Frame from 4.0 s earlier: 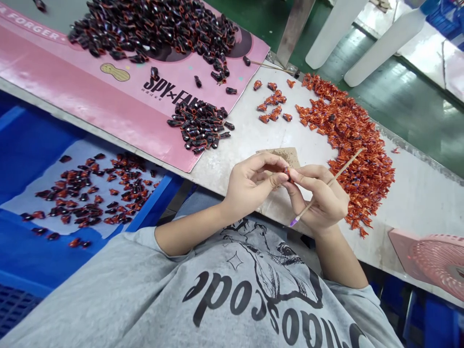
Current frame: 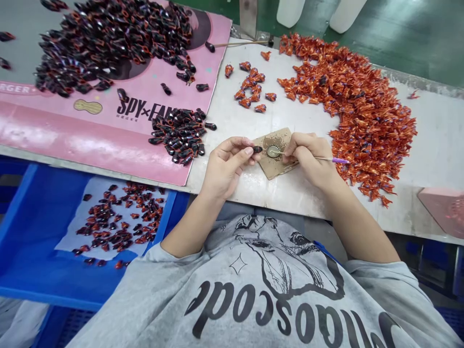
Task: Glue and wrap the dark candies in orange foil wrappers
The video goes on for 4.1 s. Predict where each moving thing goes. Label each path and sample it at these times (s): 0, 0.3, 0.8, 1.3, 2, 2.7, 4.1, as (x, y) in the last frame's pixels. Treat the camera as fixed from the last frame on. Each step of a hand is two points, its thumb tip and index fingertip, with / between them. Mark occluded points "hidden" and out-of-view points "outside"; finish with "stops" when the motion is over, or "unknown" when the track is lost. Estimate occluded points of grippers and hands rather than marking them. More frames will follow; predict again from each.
wooden stick with purple end: (313, 157) (312, 159) (308, 162) (337, 165) (333, 167) (330, 169) (350, 126)
dark candy-like piece: (257, 150) (259, 153) (255, 157) (268, 160) (270, 161) (272, 161) (268, 165)
left hand: (256, 149)/(250, 144) (259, 151)/(250, 149) (254, 154)/(253, 140) (272, 159)/(267, 147) (272, 160)/(268, 149) (275, 163)/(271, 151) (270, 165)/(268, 153)
right hand: (293, 152)/(289, 162) (293, 151)/(288, 161) (290, 151)/(287, 163) (309, 157)/(304, 164) (304, 160)/(299, 169) (304, 159)/(298, 168) (337, 138)/(328, 129)

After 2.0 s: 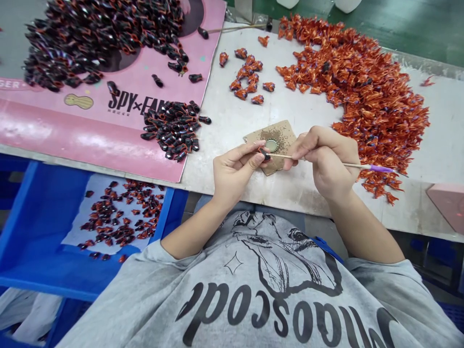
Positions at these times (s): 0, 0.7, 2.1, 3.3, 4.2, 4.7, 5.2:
wooden stick with purple end: (334, 162) (331, 164) (356, 117) (315, 156) (320, 154) (317, 167) (326, 156)
dark candy-like piece: (266, 157) (268, 157) (264, 161) (259, 149) (272, 157) (277, 169) (280, 159)
orange foil-like piece: hidden hidden hidden (278, 160) (280, 156) (284, 170) (287, 158)
left hand: (268, 155)/(265, 143) (272, 159)/(268, 146) (265, 160)/(264, 148) (259, 139)/(262, 140) (278, 159)/(271, 150) (286, 173)/(278, 170) (265, 166)/(267, 153)
right hand: (302, 155)/(297, 165) (302, 154)/(295, 164) (340, 131)/(331, 121) (278, 167)/(278, 162) (268, 176)/(276, 159) (272, 175)/(283, 179) (276, 167)/(281, 159)

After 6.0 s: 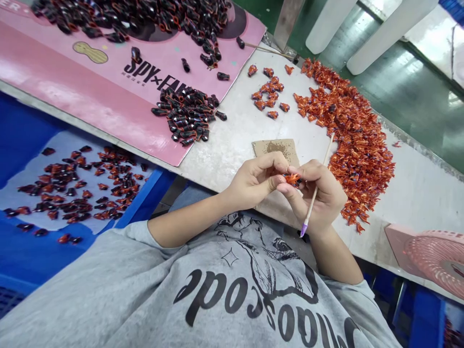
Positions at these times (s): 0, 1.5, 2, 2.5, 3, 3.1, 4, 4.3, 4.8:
wooden stick with purple end: (318, 186) hidden hidden hidden (322, 170) (315, 172) (323, 170) (341, 169) (335, 177)
dark candy-like piece: (288, 179) (259, 113) stops
orange foil-like piece: (293, 179) (262, 116) stops
dark candy-like piece: hidden hidden hidden (238, 127) (261, 148) (265, 154) (267, 169) (267, 164) (271, 164)
left hand: (290, 180)/(282, 182) (196, 87)/(204, 83) (220, 111)/(231, 119) (242, 137)/(249, 116) (266, 155)/(265, 142) (269, 162)/(267, 147) (272, 167)/(270, 160) (272, 164)/(267, 157) (274, 164)/(269, 156)

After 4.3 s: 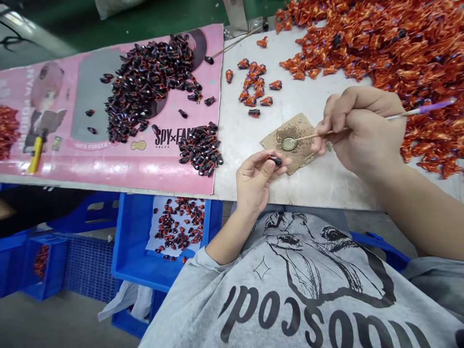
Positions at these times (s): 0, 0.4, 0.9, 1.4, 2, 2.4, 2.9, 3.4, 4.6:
wooden stick with purple end: (371, 122) (364, 138) (366, 143) (370, 133) (370, 143) (362, 153) (343, 135) (383, 135) (353, 75)
dark candy-like piece: (276, 161) (280, 159) (282, 161) (282, 163) (281, 163) (281, 165) (276, 162) (283, 164) (295, 171)
left hand: (279, 160)/(274, 153) (281, 158)/(276, 151) (284, 158)/(276, 156) (284, 160)/(275, 159) (282, 161)/(276, 158) (284, 160)/(276, 159) (275, 158)/(270, 157) (285, 162)/(279, 159) (296, 168)/(289, 165)
right hand: (334, 129)/(339, 132) (327, 143)/(331, 152) (325, 147)/(329, 160) (330, 141)/(335, 151) (320, 146)/(333, 159) (306, 146)/(322, 164) (300, 118)/(313, 147) (343, 105)/(316, 154) (332, 59)/(341, 77)

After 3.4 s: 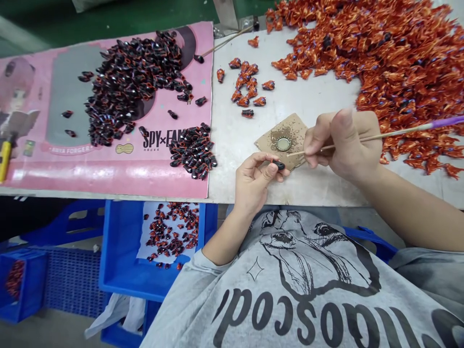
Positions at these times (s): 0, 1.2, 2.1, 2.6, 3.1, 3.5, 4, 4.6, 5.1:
wooden stick with purple end: (377, 136) (343, 76) (351, 77) (309, 148) (308, 159) (309, 159) (317, 171) (319, 180) (321, 184)
dark candy-like piece: (279, 165) (291, 171) (272, 171) (256, 165) (250, 163) (245, 166) (267, 170) (276, 173) (275, 178)
orange foil-like piece: hidden hidden (299, 77) (285, 121) (270, 165) (275, 174) (275, 167) (281, 171) (282, 176)
left hand: (281, 163)/(275, 160) (292, 169)/(285, 166) (270, 169)/(271, 165) (248, 165)/(257, 161) (238, 163)/(250, 156) (234, 164)/(249, 159) (276, 172)/(267, 163) (279, 173)/(277, 168) (280, 181)/(276, 175)
right hand: (339, 106)/(312, 154) (323, 60)/(331, 78) (296, 77)/(279, 71) (277, 160)/(267, 158) (277, 172)/(263, 175) (279, 179)/(262, 177) (271, 184)/(270, 166) (275, 182)/(276, 175) (275, 187)/(274, 179)

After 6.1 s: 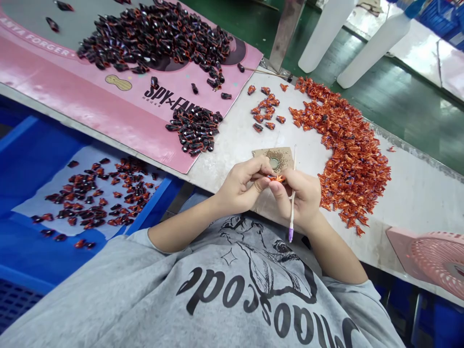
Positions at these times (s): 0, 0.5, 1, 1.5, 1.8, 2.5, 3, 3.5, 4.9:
wooden stick with purple end: (293, 195) (312, 183) (323, 167) (307, 169) (305, 170) (338, 171) (325, 182) (322, 188) (321, 191)
left hand: (276, 180)/(270, 181) (274, 130)/(271, 128) (253, 93)/(254, 92) (215, 140)/(220, 138) (215, 136)/(221, 137) (266, 163)/(262, 155) (269, 172)/(267, 163) (270, 169)/(268, 162) (270, 168)/(265, 160)
right hand: (267, 178)/(285, 197) (288, 154)/(285, 148) (322, 142)/(307, 135) (287, 162)/(284, 170) (287, 162)/(283, 170) (310, 156)/(310, 164) (291, 173)/(295, 178) (289, 175)/(289, 182) (290, 174)/(287, 183)

